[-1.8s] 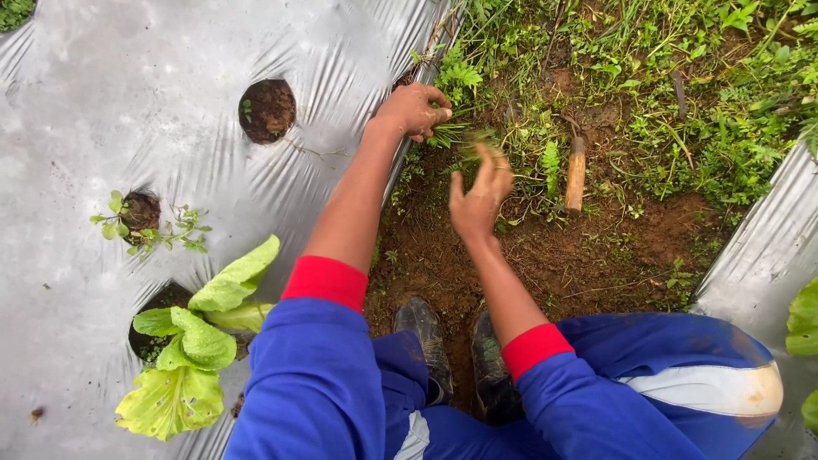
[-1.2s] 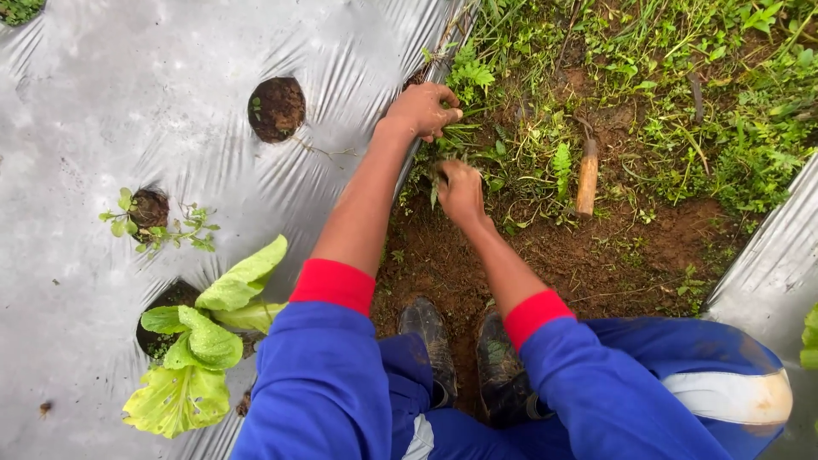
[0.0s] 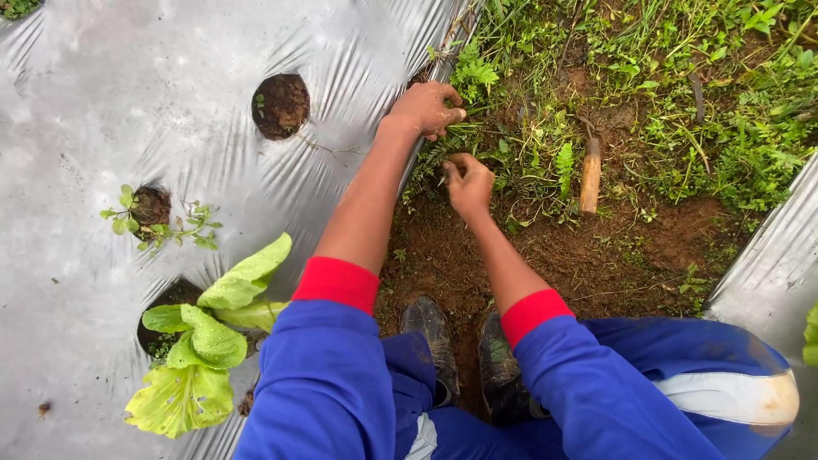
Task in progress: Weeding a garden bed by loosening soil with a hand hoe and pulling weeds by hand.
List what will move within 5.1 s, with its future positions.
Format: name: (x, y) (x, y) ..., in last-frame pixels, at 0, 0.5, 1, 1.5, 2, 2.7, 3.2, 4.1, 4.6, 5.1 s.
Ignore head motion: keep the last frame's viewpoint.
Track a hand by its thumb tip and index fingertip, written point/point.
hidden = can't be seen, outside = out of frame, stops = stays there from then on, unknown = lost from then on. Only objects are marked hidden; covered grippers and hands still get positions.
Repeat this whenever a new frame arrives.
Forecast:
pale fern frond: (432, 171) (526, 130) (535, 141) stops
left hand: (463, 116)/(460, 108) (464, 115)/(460, 107) (463, 116)/(459, 108) (464, 117)/(459, 109) (463, 116)/(459, 107) (462, 116)/(457, 110) (463, 115)/(457, 107) (463, 116)/(459, 109) (469, 99)/(469, 99) (465, 45)/(467, 45)
right hand: (450, 165)/(446, 162) (514, 133)/(542, 108) (425, 176)/(424, 168) (416, 182)/(430, 153) (417, 181)/(418, 179) (422, 159)/(424, 160) (427, 167)/(425, 182) (405, 195)/(403, 209) (432, 211)/(428, 210) (397, 146)/(401, 145)

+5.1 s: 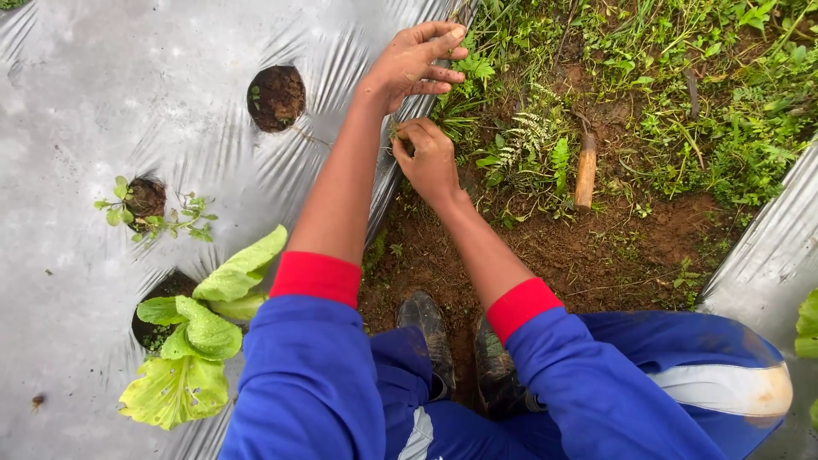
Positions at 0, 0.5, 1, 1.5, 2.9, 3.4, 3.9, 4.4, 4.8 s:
left hand: (462, 35)/(464, 36) (482, 55)/(484, 57) (440, 155)/(454, 164) (446, 131)/(455, 141) (449, 173)/(463, 180) (460, 185)/(469, 186) (453, 183)/(464, 187) stops
right hand: (395, 138)/(399, 137) (504, 166)/(503, 174) (549, 52)/(559, 46) (556, 135)/(568, 124) (441, 131)/(447, 122) (448, 111)/(459, 91) (462, 148)/(461, 144) (460, 90)/(463, 90) (480, 120)/(479, 117)

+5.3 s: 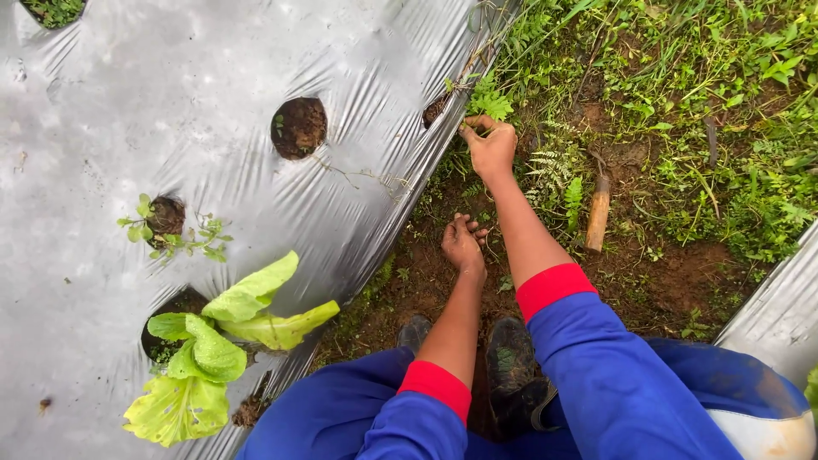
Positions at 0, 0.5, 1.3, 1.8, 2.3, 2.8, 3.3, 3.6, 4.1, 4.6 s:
left hand: (459, 215)/(468, 217) (463, 218)/(470, 220) (462, 217)/(473, 221) (452, 182)/(467, 188) (454, 173)/(461, 177) (447, 182)/(458, 182) (451, 183)/(458, 184) (451, 194)/(459, 196) (444, 213)/(453, 216) (446, 197)/(455, 200)
right hand: (463, 126)/(464, 122) (458, 101)/(469, 88) (458, 86)/(461, 73) (575, 147)/(582, 142) (453, 154)/(456, 144) (453, 157)/(452, 154) (475, 159)/(473, 159) (458, 177)/(462, 176) (444, 182)/(444, 188) (540, 153)/(528, 168)

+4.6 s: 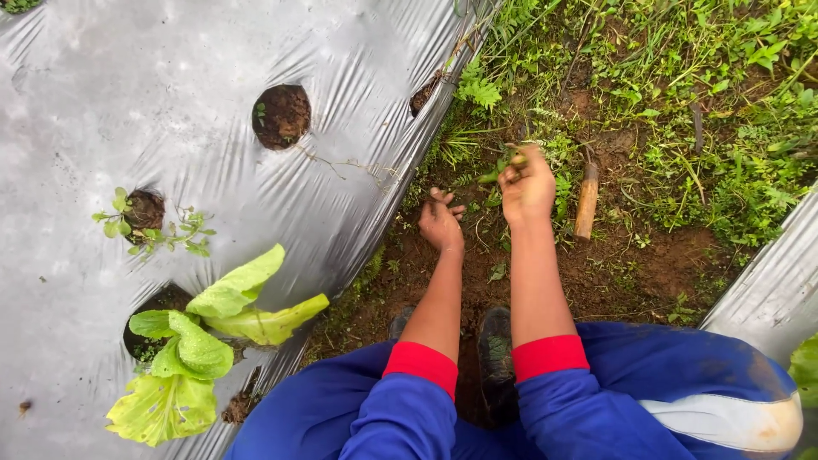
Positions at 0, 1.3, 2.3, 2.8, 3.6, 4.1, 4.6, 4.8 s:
left hand: (437, 189)/(445, 192) (499, 208)/(495, 200) (454, 210)/(452, 203) (447, 211)/(446, 204) (450, 188)/(454, 180) (457, 201)/(459, 195) stops
right hand: (531, 143)/(519, 158) (519, 161)/(539, 139) (482, 195)/(494, 182) (444, 143)/(447, 160) (474, 159)/(475, 164) (447, 146)/(448, 155) (459, 146)/(472, 137) (447, 142)/(454, 123)

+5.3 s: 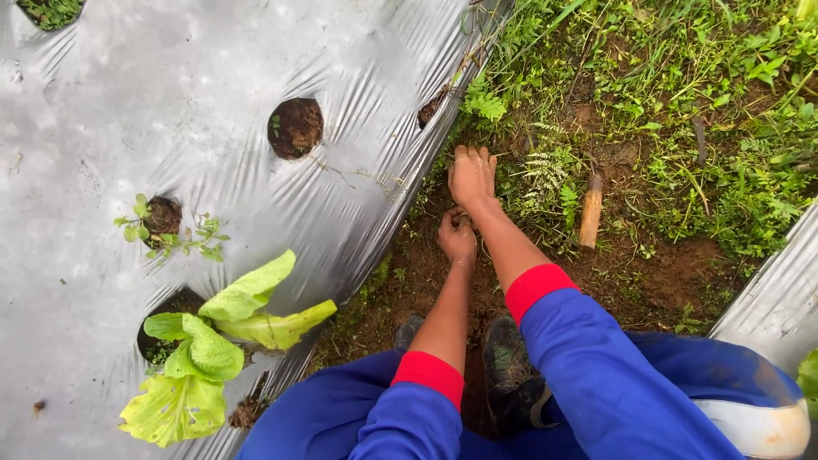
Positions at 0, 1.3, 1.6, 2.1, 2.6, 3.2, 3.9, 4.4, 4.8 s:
grass tuft with soil-covered roots: (465, 148) (457, 162) (448, 184) (471, 146) (447, 177) (451, 142) (479, 115) (487, 153) (579, 132)
left hand: (460, 218)/(464, 212) (456, 220)/(461, 215) (443, 215)/(456, 221) (452, 215)/(455, 213) (455, 221)/(458, 217) stops
right hand: (454, 168)/(458, 156) (450, 174)/(453, 175) (443, 189)/(453, 181) (480, 148)/(475, 148) (443, 174)/(449, 173) (490, 146)/(473, 159) (510, 114)/(504, 118) (504, 150)/(513, 152) (584, 150)/(585, 135)

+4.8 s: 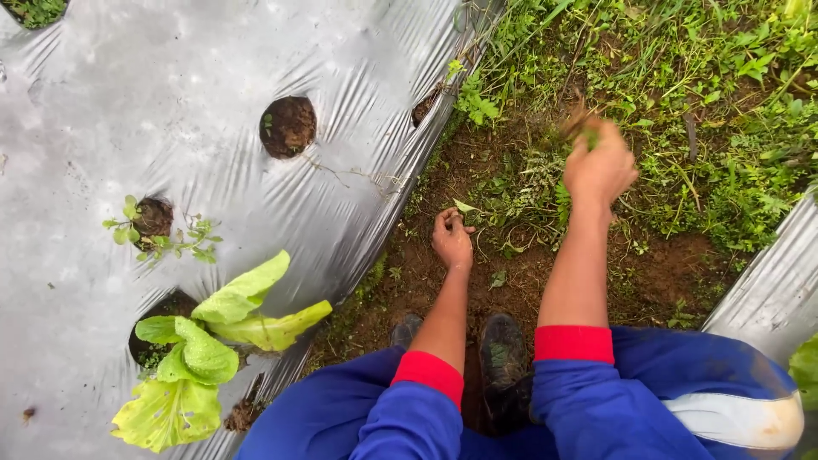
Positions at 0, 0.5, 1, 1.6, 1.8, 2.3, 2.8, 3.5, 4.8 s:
grass tuft with soil-covered roots: (578, 128) (526, 129) (526, 84) (562, 172) (562, 172) (562, 172) (562, 172) (562, 172) hidden
left hand: (455, 217)/(456, 210) (456, 215)/(458, 210) (455, 217)/(456, 212) (456, 219)/(459, 214) (461, 218)/(462, 218) (452, 230)/(442, 221) (452, 198)/(460, 211) (485, 141)/(472, 127) (495, 150)/(484, 143)
right hand: (584, 146)/(584, 130) (540, 141)/(542, 134) (533, 89)/(538, 77) (461, 163)/(466, 140) (445, 186)/(444, 152) (443, 164)/(451, 165) (467, 168)/(447, 171) (493, 155)/(491, 153) (505, 113)/(508, 117)

